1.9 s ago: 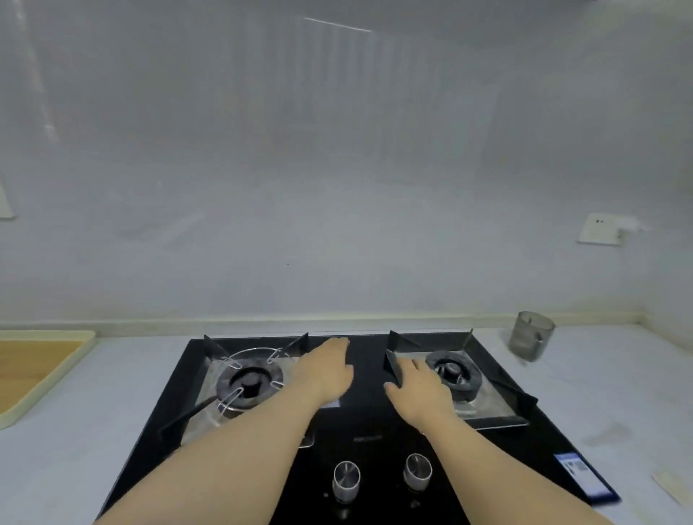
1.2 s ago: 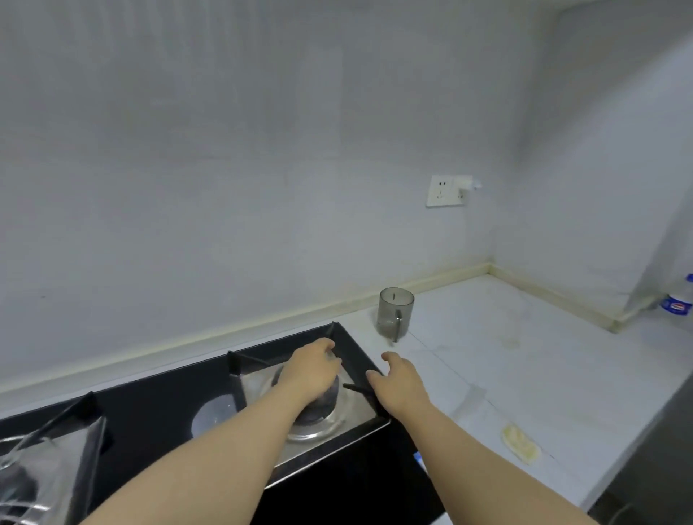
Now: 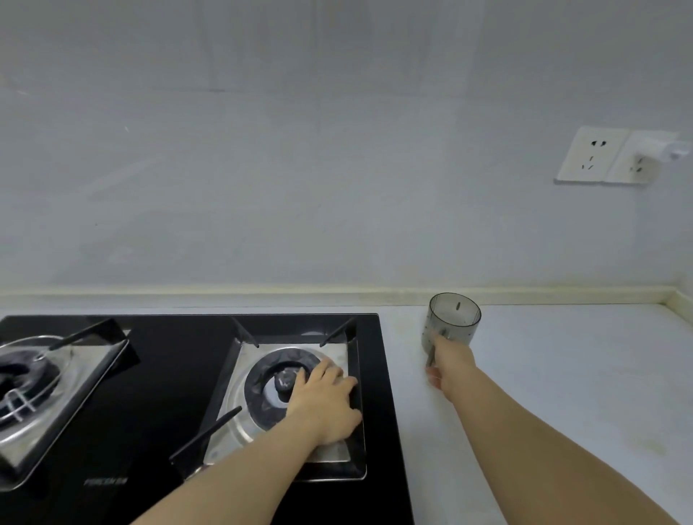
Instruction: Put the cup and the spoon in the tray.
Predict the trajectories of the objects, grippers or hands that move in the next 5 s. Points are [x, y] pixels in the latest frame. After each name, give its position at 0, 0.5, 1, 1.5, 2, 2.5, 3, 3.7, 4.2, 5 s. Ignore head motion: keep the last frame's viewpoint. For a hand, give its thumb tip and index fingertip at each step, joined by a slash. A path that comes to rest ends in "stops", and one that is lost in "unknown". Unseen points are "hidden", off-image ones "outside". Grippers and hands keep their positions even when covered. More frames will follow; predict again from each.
grey ribbed mug: [450, 325] [358, 322] [199, 325] [349, 330] [409, 362] [397, 358] [393, 365] [392, 365] [294, 301] outside
clear plastic spoon: hidden hidden hidden hidden hidden hidden hidden [442, 371] [362, 317] outside
left hand: [358, 404]/[355, 369] [291, 323]/[292, 292] [178, 395]/[168, 295] [364, 357]/[325, 301] [426, 386]/[386, 335] [414, 382]/[378, 338] [411, 391]/[373, 345] [410, 385]/[370, 341] [313, 321]/[267, 284] outside
right hand: [439, 331]/[434, 339] [403, 292]/[394, 308] [244, 289]/[236, 304] [431, 355]/[419, 360] [468, 399]/[474, 380] [473, 410]/[463, 404] [456, 424]/[456, 413] [454, 369]/[451, 383] [378, 315]/[361, 337] outside

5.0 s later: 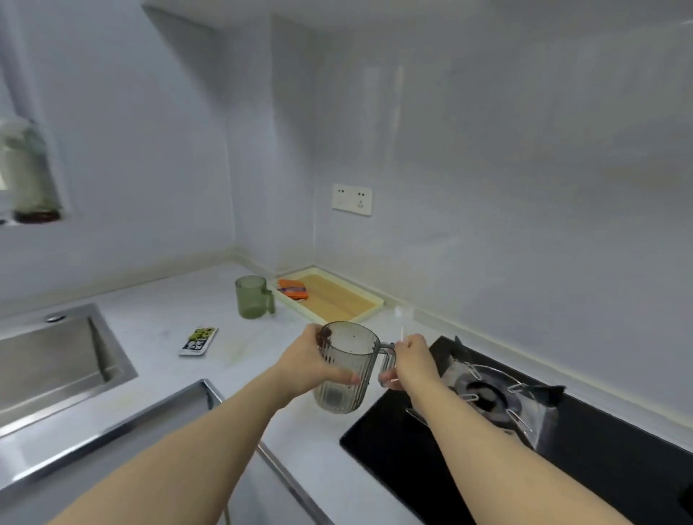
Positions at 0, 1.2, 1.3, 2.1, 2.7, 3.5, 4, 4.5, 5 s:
grey ribbed mug: [346, 366] [276, 307] stops
clear plastic spoon: [402, 327] [298, 295] [297, 296] [236, 296] [245, 322] hidden hidden hidden hidden
left hand: [359, 380]/[334, 332] [250, 301]/[243, 293] [251, 302]/[244, 296] [203, 296]/[206, 296] [162, 333]/[165, 332] [72, 317]/[75, 310] outside unknown
right hand: [402, 345]/[396, 348] [301, 309]/[295, 307] [300, 310]/[294, 308] [242, 301]/[237, 306] [246, 322]/[246, 321] [133, 309]/[124, 313] outside outside outside

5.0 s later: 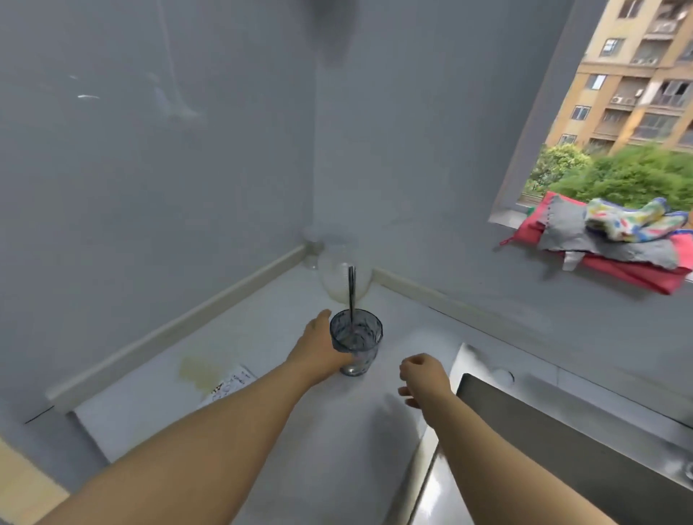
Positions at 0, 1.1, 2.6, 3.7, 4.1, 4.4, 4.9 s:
textured grey glass tumbler: [356, 341] [457, 445] hidden hidden hidden hidden hidden
metal spoon: [352, 300] [478, 371] hidden hidden hidden hidden hidden
left hand: [359, 356]/[332, 314] [468, 488]/[481, 391] unknown
right hand: [407, 367]/[400, 366] [496, 425]/[489, 416] unknown

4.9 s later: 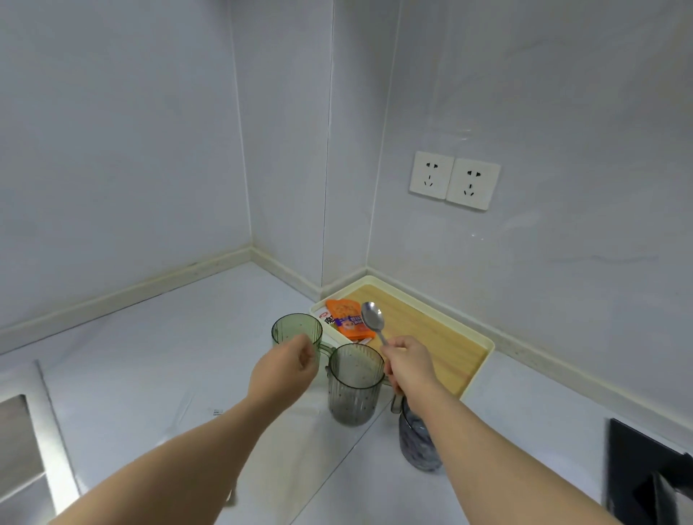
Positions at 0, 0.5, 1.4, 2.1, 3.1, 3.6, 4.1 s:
metal spoon: [383, 343] [378, 344] [382, 319] [363, 319] [268, 355] [266, 359] [266, 364]
clear plastic spoon: hidden hidden [339, 326] [336, 318] [259, 358] [256, 363] hidden
clear plastic spoon: [177, 422] [177, 422] [177, 422] [177, 422] [177, 422] [177, 422] [193, 422]
left hand: [308, 354]/[311, 354] [281, 405]/[292, 396] [327, 319]/[336, 318] [289, 324]/[301, 316] [162, 428]/[164, 421] [167, 427]/[173, 418] [174, 436]/[169, 428]
right hand: [384, 346]/[381, 345] [379, 349]/[376, 346] [379, 325]/[372, 334] [339, 339]/[353, 330] [251, 371]/[259, 365] [252, 379]/[259, 371] [259, 385]/[260, 377]

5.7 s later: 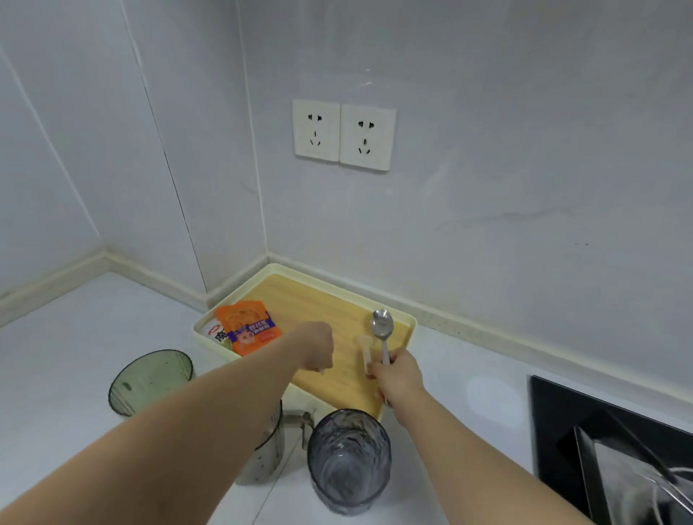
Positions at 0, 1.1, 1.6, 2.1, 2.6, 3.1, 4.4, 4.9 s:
grey ribbed mug: [263, 446] [263, 446] [263, 446] [263, 446] [263, 446] [231, 443] [204, 410] [282, 300]
green ribbed mug: [152, 388] [152, 388] [152, 388] [152, 388] [152, 388] [156, 406] [112, 390] [211, 296]
metal spoon: [386, 356] [374, 364] [365, 364] stops
clear plastic spoon: [366, 355] [361, 372] hidden hidden hidden hidden hidden hidden
left hand: [327, 360]/[327, 355] [341, 365]/[362, 347] [308, 379]/[351, 366] [321, 358]/[332, 345] [194, 364]/[218, 340] [143, 418]/[137, 408] [102, 416]/[85, 441] [189, 306]/[188, 324]
right hand: [369, 364]/[379, 362] [369, 359]/[366, 370] [374, 369]/[365, 376] [371, 354]/[367, 357] [268, 399]/[283, 364] [201, 440]/[249, 392] [216, 409]/[220, 436] [276, 314]/[278, 317]

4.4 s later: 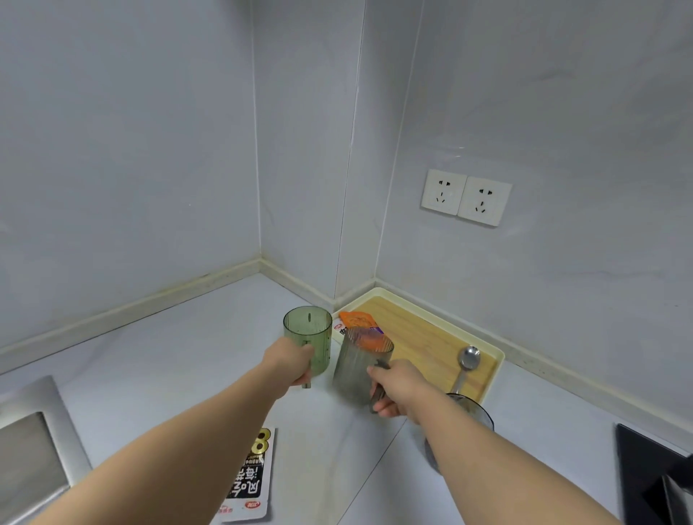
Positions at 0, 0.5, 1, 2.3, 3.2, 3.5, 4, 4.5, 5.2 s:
grey ribbed mug: [362, 366] [413, 306] [415, 305] [412, 299] stops
green ribbed mug: [307, 339] [368, 293] [382, 289] stops
textured grey glass tumbler: [455, 433] [455, 433] [455, 433] [455, 433] [456, 396] [444, 343] [454, 333] [459, 322] [491, 330]
left hand: [302, 353]/[301, 361] [356, 296]/[359, 306] [373, 292]/[377, 296] [458, 363]/[447, 349] [484, 409]/[462, 352] [465, 350]/[448, 302] [472, 336]/[458, 303] [472, 332]/[461, 305] [504, 379]/[500, 349]
right hand: [369, 368]/[373, 384] [411, 314]/[408, 318] [412, 310]/[412, 313] [483, 373]/[479, 377] [501, 377]/[499, 383] [496, 358]/[498, 367] [489, 353]/[487, 357] [491, 362]/[484, 358] [549, 403]/[540, 393]

